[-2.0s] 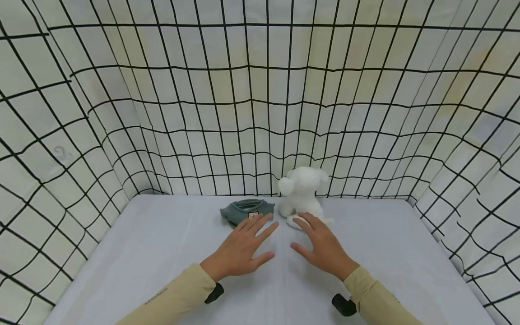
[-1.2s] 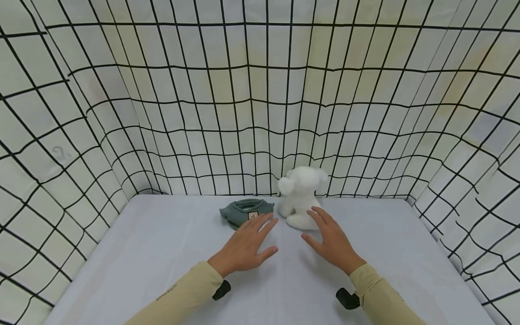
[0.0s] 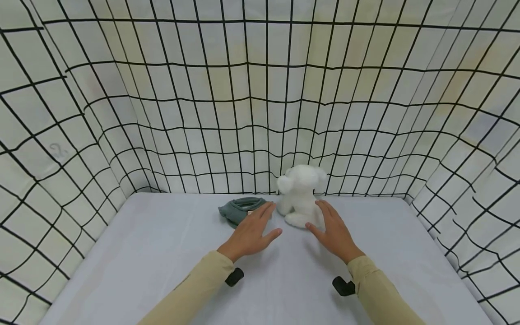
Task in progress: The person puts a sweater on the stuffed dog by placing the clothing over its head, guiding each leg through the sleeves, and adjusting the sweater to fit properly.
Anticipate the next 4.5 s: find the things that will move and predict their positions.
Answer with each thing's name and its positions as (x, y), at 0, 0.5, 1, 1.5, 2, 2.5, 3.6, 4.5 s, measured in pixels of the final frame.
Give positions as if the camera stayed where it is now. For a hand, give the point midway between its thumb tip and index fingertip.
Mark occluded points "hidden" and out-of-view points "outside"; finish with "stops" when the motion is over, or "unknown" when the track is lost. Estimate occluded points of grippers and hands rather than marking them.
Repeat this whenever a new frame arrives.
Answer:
left hand: (268, 216) (270, 214) (271, 211) (271, 209) (273, 207) (274, 206) (273, 207) (267, 203)

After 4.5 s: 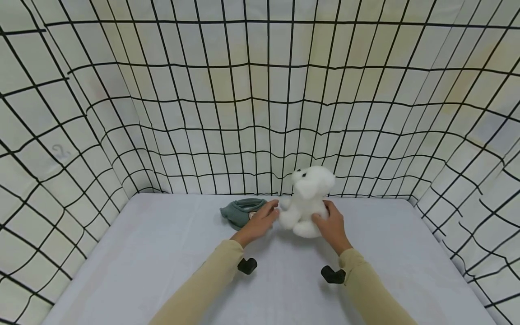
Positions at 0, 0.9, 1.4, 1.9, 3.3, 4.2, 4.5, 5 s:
white stuffed dog: (307, 201) (303, 205) (300, 203) (298, 201) (295, 197) (295, 208) (294, 212) (293, 222)
left hand: (269, 204) (273, 206) (277, 205) (275, 203) (272, 203) (275, 213) (275, 215) (273, 219)
right hand: (305, 207) (300, 210) (297, 207) (296, 207) (293, 204) (295, 216) (292, 221) (290, 229)

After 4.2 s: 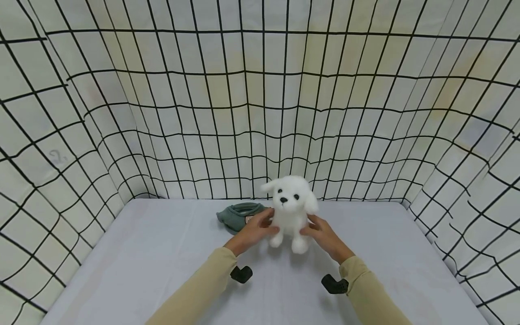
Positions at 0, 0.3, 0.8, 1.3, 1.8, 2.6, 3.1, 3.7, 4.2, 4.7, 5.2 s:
white stuffed dog: (291, 211) (290, 215) (289, 225) (288, 230) stops
small green sweater with badge: (240, 217) (240, 217) (240, 217) (240, 217) (240, 217) (240, 217) (240, 217) (246, 219) (244, 221) (242, 232) (240, 245)
left hand: (271, 216) (271, 218) (269, 223) (270, 227) (266, 228) (246, 215) (233, 206) (224, 211) (223, 215) (220, 221) (218, 234)
right hand: (291, 219) (288, 224) (286, 232) (286, 236) (289, 235) (295, 232) (298, 233) (302, 238) (301, 245) (294, 250) (287, 254)

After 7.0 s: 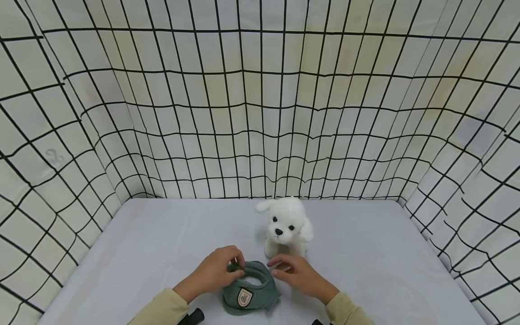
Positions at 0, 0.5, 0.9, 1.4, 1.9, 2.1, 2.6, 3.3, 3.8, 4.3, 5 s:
small green sweater with badge: (250, 288) (249, 288) (249, 288) (250, 288) (255, 285) (259, 286) (260, 284) (265, 268) (271, 258) (275, 247) (276, 238)
left hand: (234, 269) (232, 269) (227, 271) (234, 260) (236, 260) (235, 266) (237, 268) (241, 255) (246, 246) (251, 237) (253, 226)
right hand: (260, 267) (257, 267) (254, 269) (251, 261) (255, 262) (256, 263) (260, 262) (265, 257) (270, 251) (275, 246) (279, 240)

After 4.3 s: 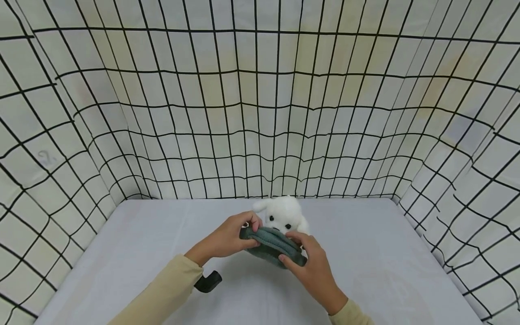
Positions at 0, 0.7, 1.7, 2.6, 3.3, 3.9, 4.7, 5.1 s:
small green sweater with badge: (272, 246) (273, 238) (282, 229) (284, 235) stops
left hand: (248, 237) (250, 225) (255, 210) (264, 208) (263, 212) stops
right hand: (272, 244) (276, 239) (283, 217) (292, 216) (284, 216) stops

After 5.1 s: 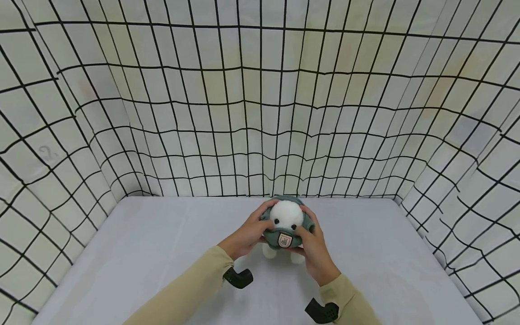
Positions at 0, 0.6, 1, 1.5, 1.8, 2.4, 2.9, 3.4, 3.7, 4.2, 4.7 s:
white stuffed dog: (286, 224) (287, 226) (288, 228) (289, 231) (290, 235) stops
small green sweater with badge: (286, 235) (287, 239) (289, 241) (289, 247) (290, 251) (289, 254) (288, 255) (286, 258) (285, 256) (284, 255) (280, 254)
left hand: (267, 212) (268, 218) (269, 217) (267, 213) (265, 216) (265, 217) (262, 218) (263, 232) (263, 230) (258, 232) (256, 241)
right hand: (288, 216) (289, 220) (291, 217) (294, 218) (296, 221) (296, 228) (297, 228) (294, 233) (299, 231) (291, 211) (279, 219)

